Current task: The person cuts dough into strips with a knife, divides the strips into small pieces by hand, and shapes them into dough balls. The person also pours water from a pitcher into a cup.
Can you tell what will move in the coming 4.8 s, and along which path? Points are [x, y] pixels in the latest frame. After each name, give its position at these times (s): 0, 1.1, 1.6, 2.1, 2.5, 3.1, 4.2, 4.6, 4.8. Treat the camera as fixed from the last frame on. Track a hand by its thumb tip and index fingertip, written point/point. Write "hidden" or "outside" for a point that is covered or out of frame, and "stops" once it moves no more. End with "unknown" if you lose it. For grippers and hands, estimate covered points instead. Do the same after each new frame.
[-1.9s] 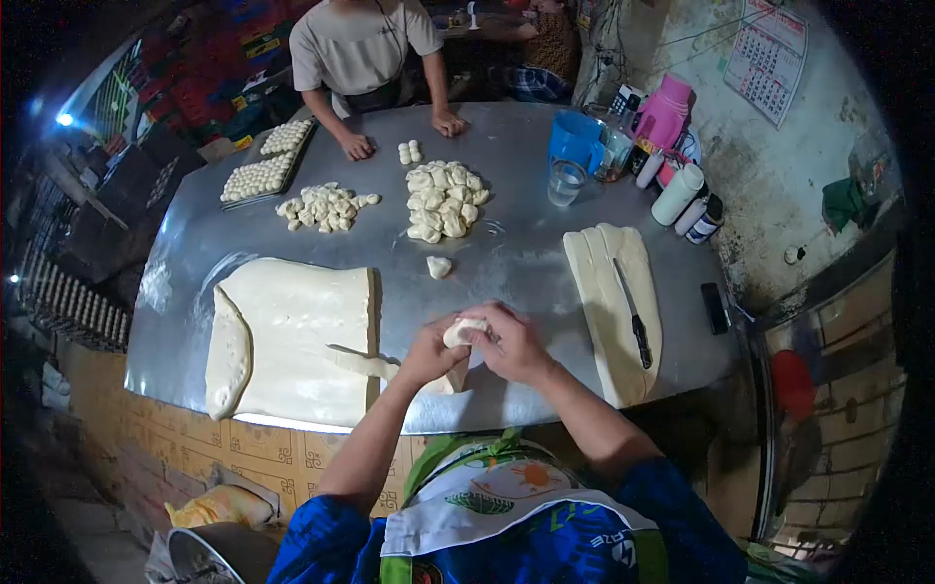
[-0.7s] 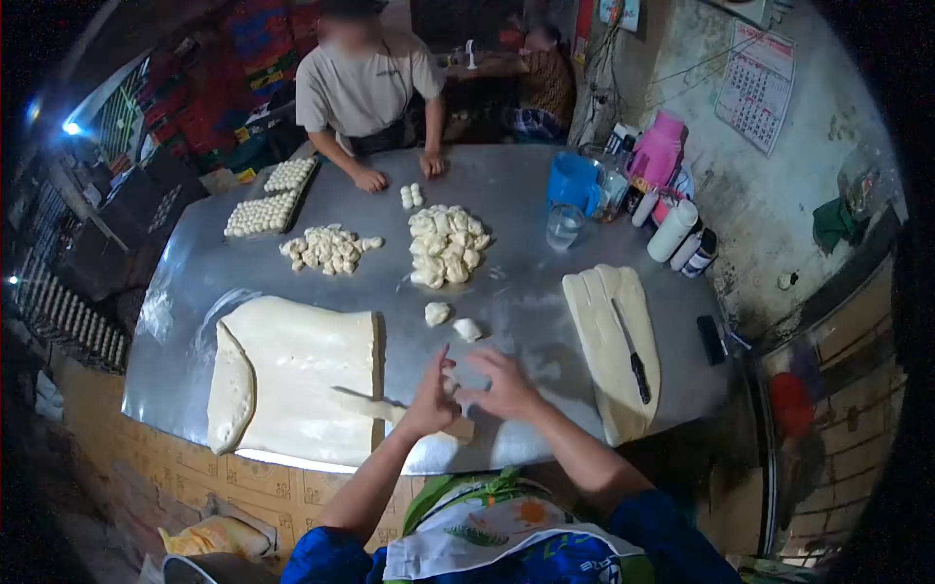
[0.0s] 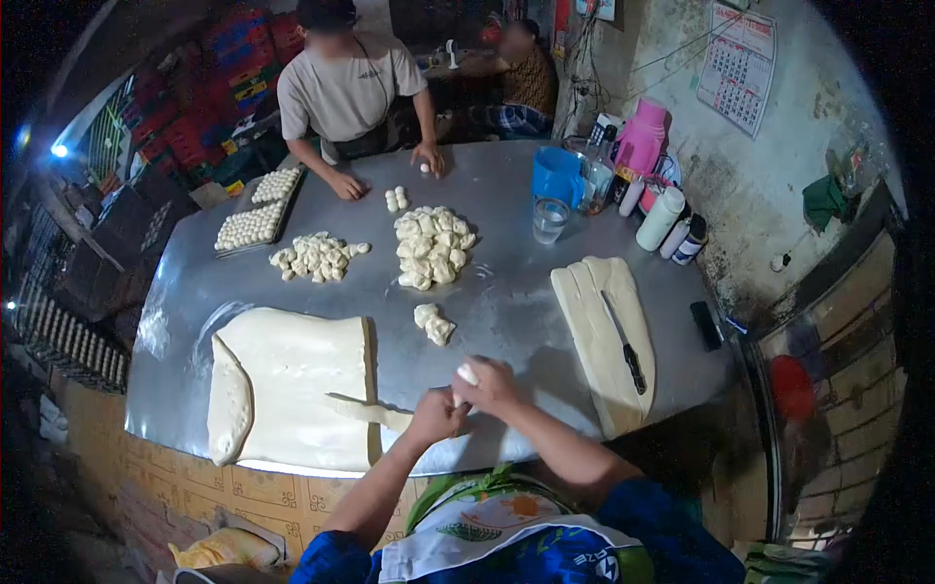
long dough strip: [402, 419] [398, 416] [400, 418] [387, 412] [385, 417] [386, 406] [413, 384] [425, 390] [431, 387]
left hand: [466, 410]/[468, 396] [458, 379]/[455, 361] [461, 411]/[464, 392] [433, 401]/[436, 382] [432, 420]/[434, 404] [421, 401]/[424, 380] [428, 396]/[432, 381] [446, 399]/[445, 383] [438, 387]/[435, 369]
right hand: [457, 379]/[466, 366] [454, 395]/[452, 379] [465, 376]/[466, 359] [429, 394]/[421, 372] [434, 389]/[435, 365] [417, 399]/[410, 373] [419, 389]/[417, 365] [454, 383]/[457, 357] [433, 404]/[427, 378]

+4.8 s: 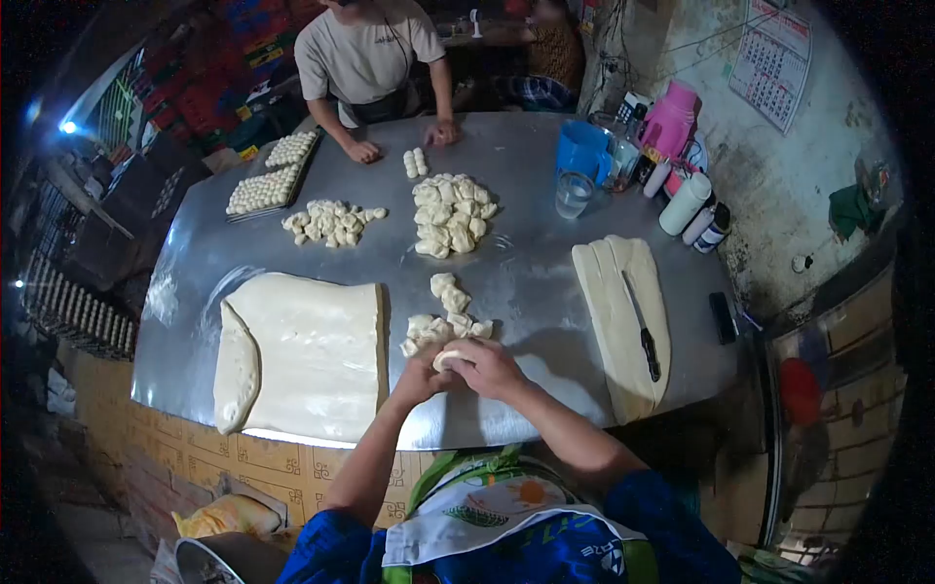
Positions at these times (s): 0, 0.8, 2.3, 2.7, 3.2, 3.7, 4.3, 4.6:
long dough strip: [446, 361] [445, 351] [472, 337] hidden hidden hidden hidden hidden
bunch of dough pieces: [449, 318] [449, 318] [449, 318] [444, 310] [464, 278] [486, 202] hidden hidden
left hand: [453, 360]/[451, 342] [456, 364]/[457, 336] [466, 358]/[473, 350] [421, 354]/[427, 326] [452, 266]/[463, 252] [428, 323]/[427, 306] [574, 272]/[570, 266] [586, 262]/[583, 252]
right hand: [447, 378]/[442, 351] [461, 361]/[461, 328] [458, 343]/[464, 317] [467, 356]/[483, 302] [463, 284]/[475, 259] [530, 266]/[536, 241] [618, 410]/[622, 393] [630, 431]/[634, 413]

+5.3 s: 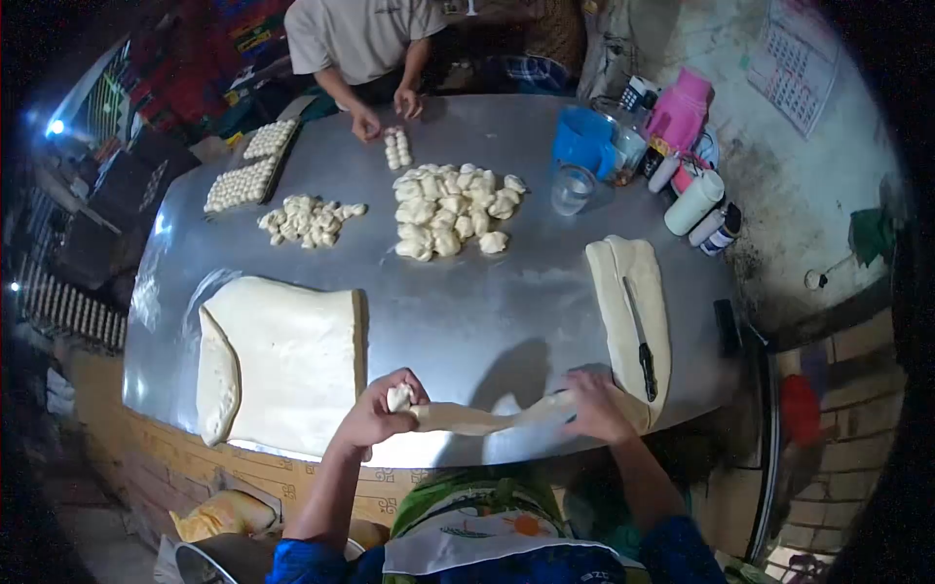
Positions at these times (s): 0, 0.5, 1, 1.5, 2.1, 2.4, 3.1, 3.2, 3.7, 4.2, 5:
long dough strip: [504, 420] [386, 394] [424, 394] [395, 387] [371, 388] [378, 389] [389, 387] [391, 386] [385, 383] [394, 380] [365, 387]
left hand: [419, 430]/[423, 404] [262, 384]/[257, 368] [459, 426]/[472, 400] [471, 426]/[461, 397] [425, 388]/[420, 353] [443, 406]/[444, 388] [445, 395]/[452, 373] [446, 399]/[456, 378] [443, 406]/[451, 384] [460, 409]/[461, 396] [423, 402]/[435, 386]
right hand: [560, 420]/[568, 387] [481, 408]/[503, 379] [454, 379]/[456, 368] [478, 390]/[488, 380] [430, 383]/[417, 350] [433, 399]/[426, 371] [444, 404]/[441, 370] [439, 397]/[436, 364] [468, 381]/[469, 358] [462, 379]/[467, 355] [411, 391]/[419, 367]

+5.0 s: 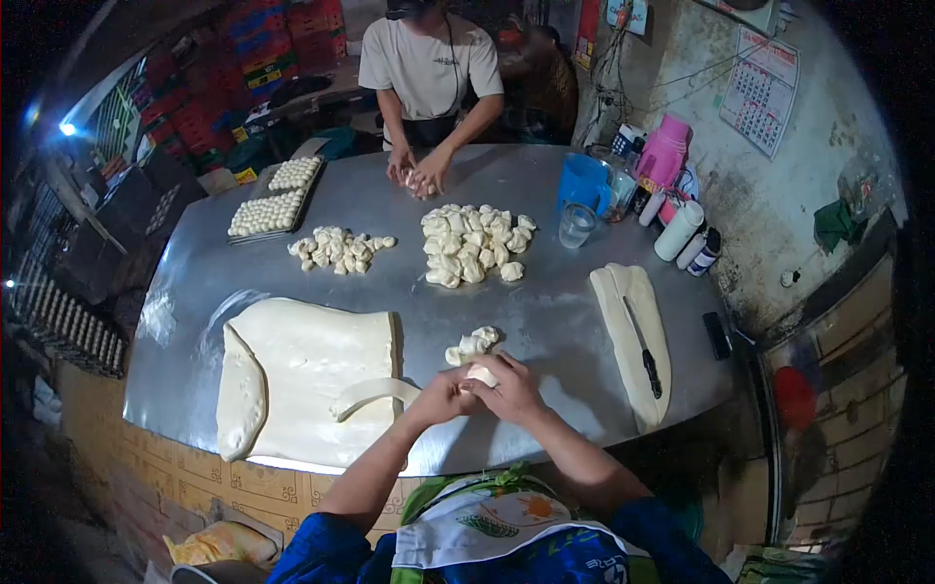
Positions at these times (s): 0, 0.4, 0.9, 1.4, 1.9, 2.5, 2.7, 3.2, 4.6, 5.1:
long dough strip: [409, 393] [414, 396] [418, 398] [392, 386] [389, 396] [406, 396] [403, 396] [391, 393] [446, 376] [485, 400]
left hand: [473, 395]/[482, 381] [487, 408]/[488, 381] [479, 395]/[478, 383] [449, 363]/[452, 350] [453, 388]/[456, 365] [458, 385]/[463, 365] [459, 375]/[462, 357] [444, 387]/[454, 371] [456, 388]/[462, 372] [485, 405]/[497, 389]
right hand: [468, 380]/[474, 359] [483, 366]/[488, 351] [468, 375]/[473, 354] [449, 388]/[446, 372] [463, 371]/[465, 350] [448, 383]/[452, 352] [447, 375]/[455, 338] [464, 373]/[469, 346] [454, 377]/[454, 354] [482, 373]/[489, 345]

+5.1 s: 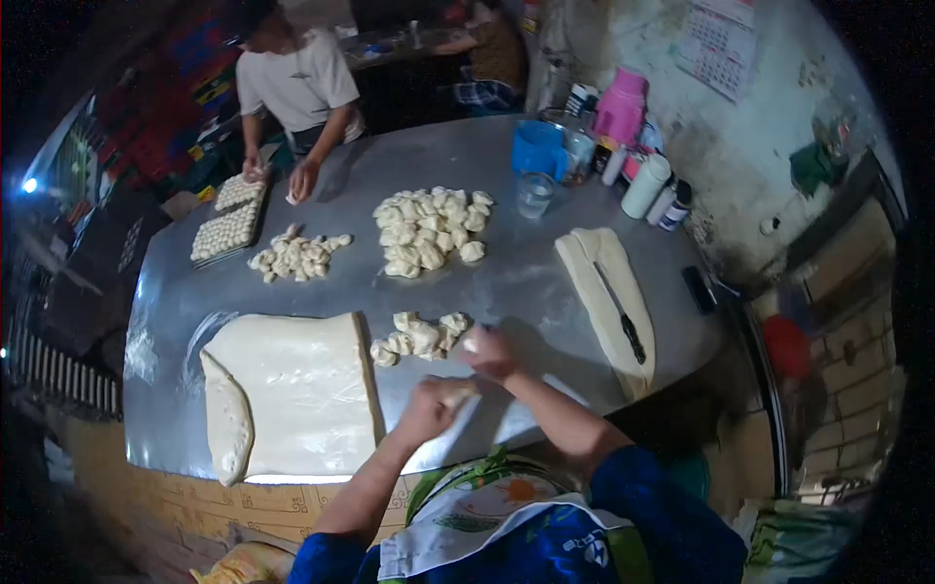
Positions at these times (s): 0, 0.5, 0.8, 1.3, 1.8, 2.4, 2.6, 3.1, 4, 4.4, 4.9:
black-handled knife: [622, 314] [622, 314] [622, 314] [622, 314] [622, 314] [622, 314] [622, 314] [622, 314] [620, 307] [629, 282] [630, 287]
long dough strip: [453, 394] [399, 378] [412, 347] [452, 364] [461, 355] hidden hidden hidden hidden hidden hidden
long dough strip: [599, 314] [599, 314] [599, 314] [599, 314] [599, 314] [599, 314] [599, 314] [599, 314] [599, 314] [583, 322] [562, 366]
bunch of dough pieces: [421, 337] [421, 337] [421, 337] [421, 337] [421, 337] [421, 337] [432, 334] [426, 255] [465, 206] hidden hidden
left hand: [454, 399]/[463, 381] [403, 361]/[373, 319] [416, 355]/[412, 309] [462, 381]/[466, 365] [465, 363]/[462, 334] [481, 388]/[487, 375] [418, 352]/[412, 333] [395, 266]/[397, 235] [505, 331]/[501, 313] [568, 243]/[565, 232] [559, 374]/[571, 350]
right hand: [450, 363]/[453, 334] [424, 414]/[413, 368] [416, 370]/[406, 339] [450, 350]/[452, 329] [461, 375]/[453, 350] [445, 333]/[454, 316] [442, 359]/[443, 314] [418, 274]/[431, 229] [639, 329]/[648, 312] [639, 312]/[650, 291] [592, 330]/[590, 311]

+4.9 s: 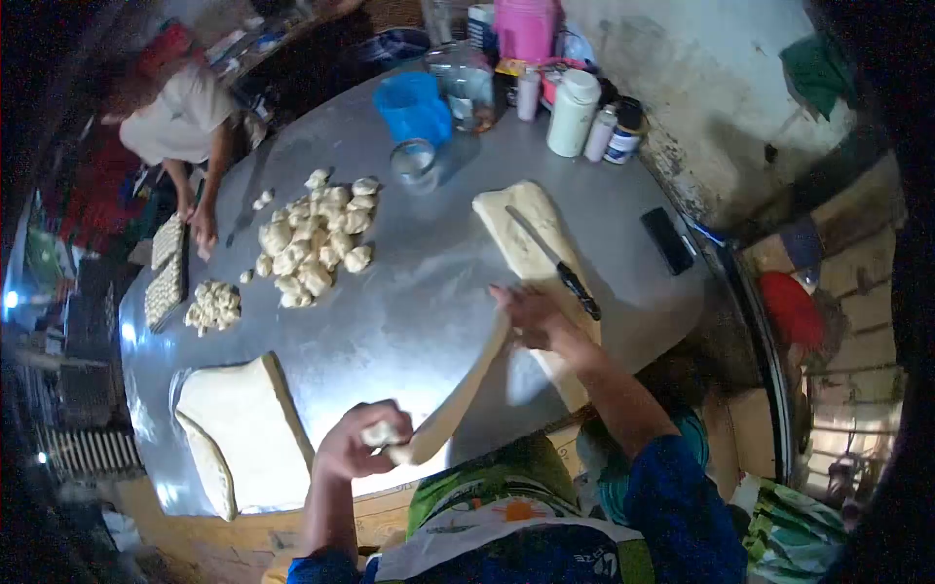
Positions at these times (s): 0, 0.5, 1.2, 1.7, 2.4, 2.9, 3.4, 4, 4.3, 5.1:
long dough strip: [470, 385] [380, 419] [337, 432] [345, 413] [307, 445] [277, 461] [289, 456] [281, 451] stops
small dough piece: hidden hidden hidden hidden hidden hidden [286, 450] [195, 462] stops
small dough piece: hidden hidden hidden hidden hidden hidden hidden hidden [297, 434] [307, 389]
left hand: [401, 453]/[405, 431] [251, 491]/[235, 472] [236, 480]/[230, 471] [337, 511]/[328, 470] [346, 475]/[342, 451] [293, 465]/[280, 448] [322, 478]/[323, 465] [297, 448]/[287, 428] [312, 445]/[310, 424] [309, 457]/[303, 436]
right hand: [507, 333]/[504, 307] [481, 409]/[490, 380] [357, 475]/[344, 449] [425, 385]/[409, 359] [289, 460]/[289, 450] [284, 465]/[256, 443] [335, 410]/[341, 393] [292, 459]/[286, 433] [296, 452]/[291, 428] [317, 423]/[315, 405]

